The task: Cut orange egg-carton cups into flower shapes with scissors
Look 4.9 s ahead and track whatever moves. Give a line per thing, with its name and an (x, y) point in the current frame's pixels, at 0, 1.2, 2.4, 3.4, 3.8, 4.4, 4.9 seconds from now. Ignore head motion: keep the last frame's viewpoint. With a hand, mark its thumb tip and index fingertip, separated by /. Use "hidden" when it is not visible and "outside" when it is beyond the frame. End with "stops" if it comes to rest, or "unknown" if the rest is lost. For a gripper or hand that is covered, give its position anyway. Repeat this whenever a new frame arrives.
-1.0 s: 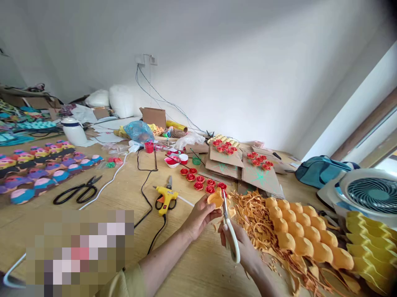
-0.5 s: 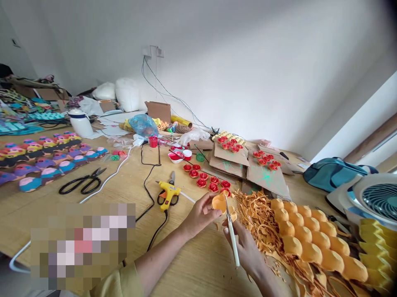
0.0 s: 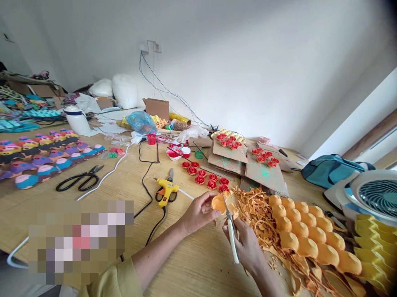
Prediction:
white-handled scissors: (230, 224) (231, 226) (230, 227) (230, 227) (231, 230) (230, 229) (230, 232)
left hand: (223, 213)/(221, 201) (220, 212)/(219, 202) (222, 216)/(221, 205) (220, 213)/(220, 205) (220, 213)/(221, 206) (217, 206)/(220, 206) (217, 201)/(219, 207)
right hand: (223, 226)/(228, 234) (224, 227)/(229, 235) (223, 228)/(227, 232) (223, 227)/(227, 233) (224, 229)/(230, 238) (221, 231)/(227, 239) (220, 233)/(227, 243)

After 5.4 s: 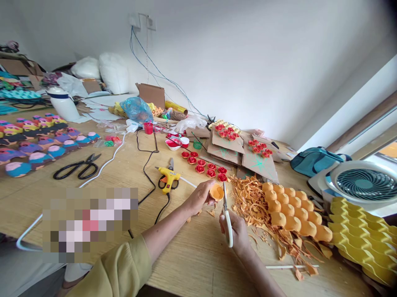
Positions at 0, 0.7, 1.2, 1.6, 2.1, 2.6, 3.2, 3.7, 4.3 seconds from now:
white-handled scissors: (226, 214) (208, 235) (214, 263) (231, 249) (234, 225) (235, 214) (236, 201) (246, 197) (244, 198)
orange egg-carton cup: (216, 192) (191, 169) (195, 173) (198, 175) (204, 179) (208, 182) (214, 190) (221, 201) (223, 204)
left hand: (215, 181)/(216, 195) (186, 167)/(192, 164) (190, 170)/(196, 167) (194, 173)/(198, 168) (202, 179)/(202, 172) (206, 183)/(207, 174) (216, 198)/(215, 183) (217, 196)/(224, 196) (227, 205)/(223, 205)
right hand: (220, 217)/(224, 230) (208, 243)/(216, 248) (222, 270)/(228, 273) (237, 256)/(243, 262) (236, 228)/(243, 235) unknown

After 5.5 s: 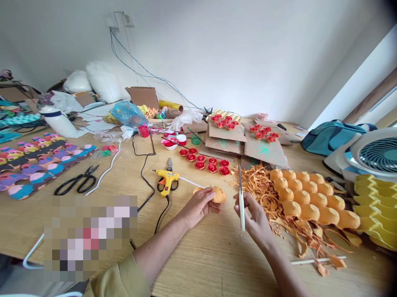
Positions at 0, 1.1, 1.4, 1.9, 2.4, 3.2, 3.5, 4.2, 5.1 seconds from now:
white-handled scissors: (241, 200) (230, 209) (231, 210) (230, 210) (231, 210) (230, 208) (230, 207) (231, 206) (232, 211)
orange egg-carton cup: (218, 195) (216, 194) (216, 194) (215, 193) (215, 193) (213, 191) (212, 188) (212, 187) (214, 190)
left hand: (217, 193)/(223, 194) (216, 192)/(222, 188) (216, 193)/(222, 187) (216, 193)/(222, 185) (217, 196)/(222, 183) (214, 192)/(218, 184) stops
right hand: (233, 206)/(236, 204) (228, 217)/(235, 218) (227, 217)/(236, 221) (228, 217)/(236, 221) (229, 219)/(237, 222) (228, 216)/(236, 221) (230, 217)/(236, 219) (232, 214)/(239, 215) (231, 220)/(240, 224)

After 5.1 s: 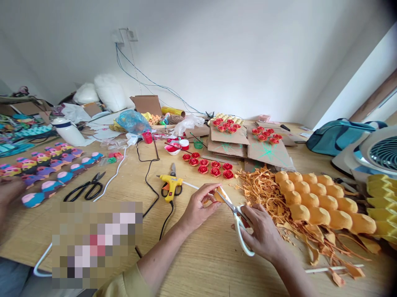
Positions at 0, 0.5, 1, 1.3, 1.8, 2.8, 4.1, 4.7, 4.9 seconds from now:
white-handled scissors: (237, 215) (237, 216) (237, 216) (235, 215) (235, 213) (244, 207) (250, 205) (252, 201) (246, 206)
orange egg-carton cup: (218, 195) (218, 196) (220, 195) (219, 194) (218, 195) (216, 193) (226, 210) (225, 199) (223, 197)
left hand: (220, 203)/(221, 186) (221, 203)/(222, 186) (221, 204)/(221, 185) (218, 198)/(221, 184) (223, 204)/(221, 190) (213, 192)/(220, 185) (225, 201)/(228, 208) (230, 209)/(227, 191) (227, 207)/(222, 189)
right hand: (236, 225)/(246, 229) (234, 224)/(246, 232) (234, 222)/(246, 233) (234, 222)/(244, 231) (234, 223)/(242, 225) (237, 212)/(239, 219) (234, 217)/(238, 205) (243, 206)/(243, 208) (238, 209)/(239, 213)

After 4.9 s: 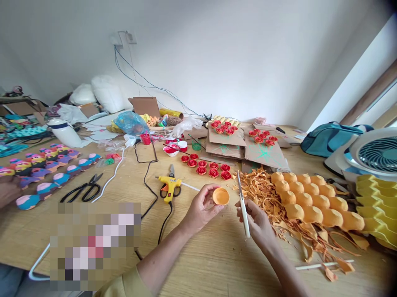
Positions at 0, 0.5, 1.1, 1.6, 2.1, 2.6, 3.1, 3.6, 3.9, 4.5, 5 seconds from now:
white-handled scissors: (243, 205) (237, 210) (235, 212) (236, 213) (244, 206) (237, 211) (232, 207) (232, 208) (233, 212) (244, 203) (252, 201)
orange egg-carton cup: (221, 196) (216, 194) (212, 191) (212, 191) (215, 194) (213, 191) (211, 191) (212, 192) (213, 192) (218, 197) (231, 212)
left hand: (226, 206)/(221, 189) (222, 201)/(218, 188) (207, 188)/(216, 186) (212, 196)/(216, 185) (221, 203)/(219, 185) (216, 196)/(215, 182) (220, 199)/(214, 186) (219, 200)/(213, 186) (219, 199)/(213, 185) (222, 203)/(219, 189) (227, 206)/(227, 202)
right hand: (236, 208)/(237, 212) (231, 214)/(233, 223) (232, 217)/(229, 222) (235, 218)/(231, 228) (244, 207)/(234, 217) (232, 218)/(234, 224) (233, 215)/(236, 213) (232, 217)/(238, 222) (229, 216)/(236, 227) (235, 211)/(234, 208) (237, 212)/(238, 204)

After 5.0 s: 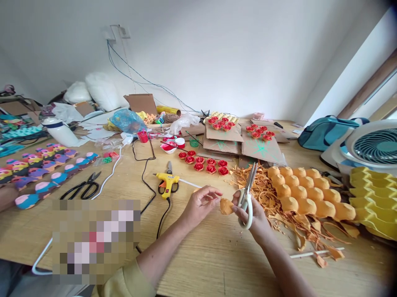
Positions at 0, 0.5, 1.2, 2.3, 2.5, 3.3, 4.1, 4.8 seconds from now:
white-handled scissors: (247, 195) (243, 197) (242, 197) (242, 198) (244, 198) (240, 202) (252, 195) (228, 206)
orange egg-carton cup: (226, 206) (226, 212) (226, 213) (228, 217) (225, 216) (224, 211) (218, 195) (211, 189)
left hand: (223, 201)/(223, 196) (220, 204)/(222, 207) (222, 202)/(225, 204) (221, 206)/(222, 209) (219, 201)/(220, 206) (224, 204)/(221, 209) (216, 197)/(222, 188) (216, 198)/(211, 184)
right hand: (232, 205)/(234, 198) (230, 209)/(231, 200) (229, 210)/(232, 204) (231, 212)/(233, 205) (231, 212)/(233, 204) (227, 214)/(232, 206) (240, 202)/(240, 198) (228, 214)/(231, 213)

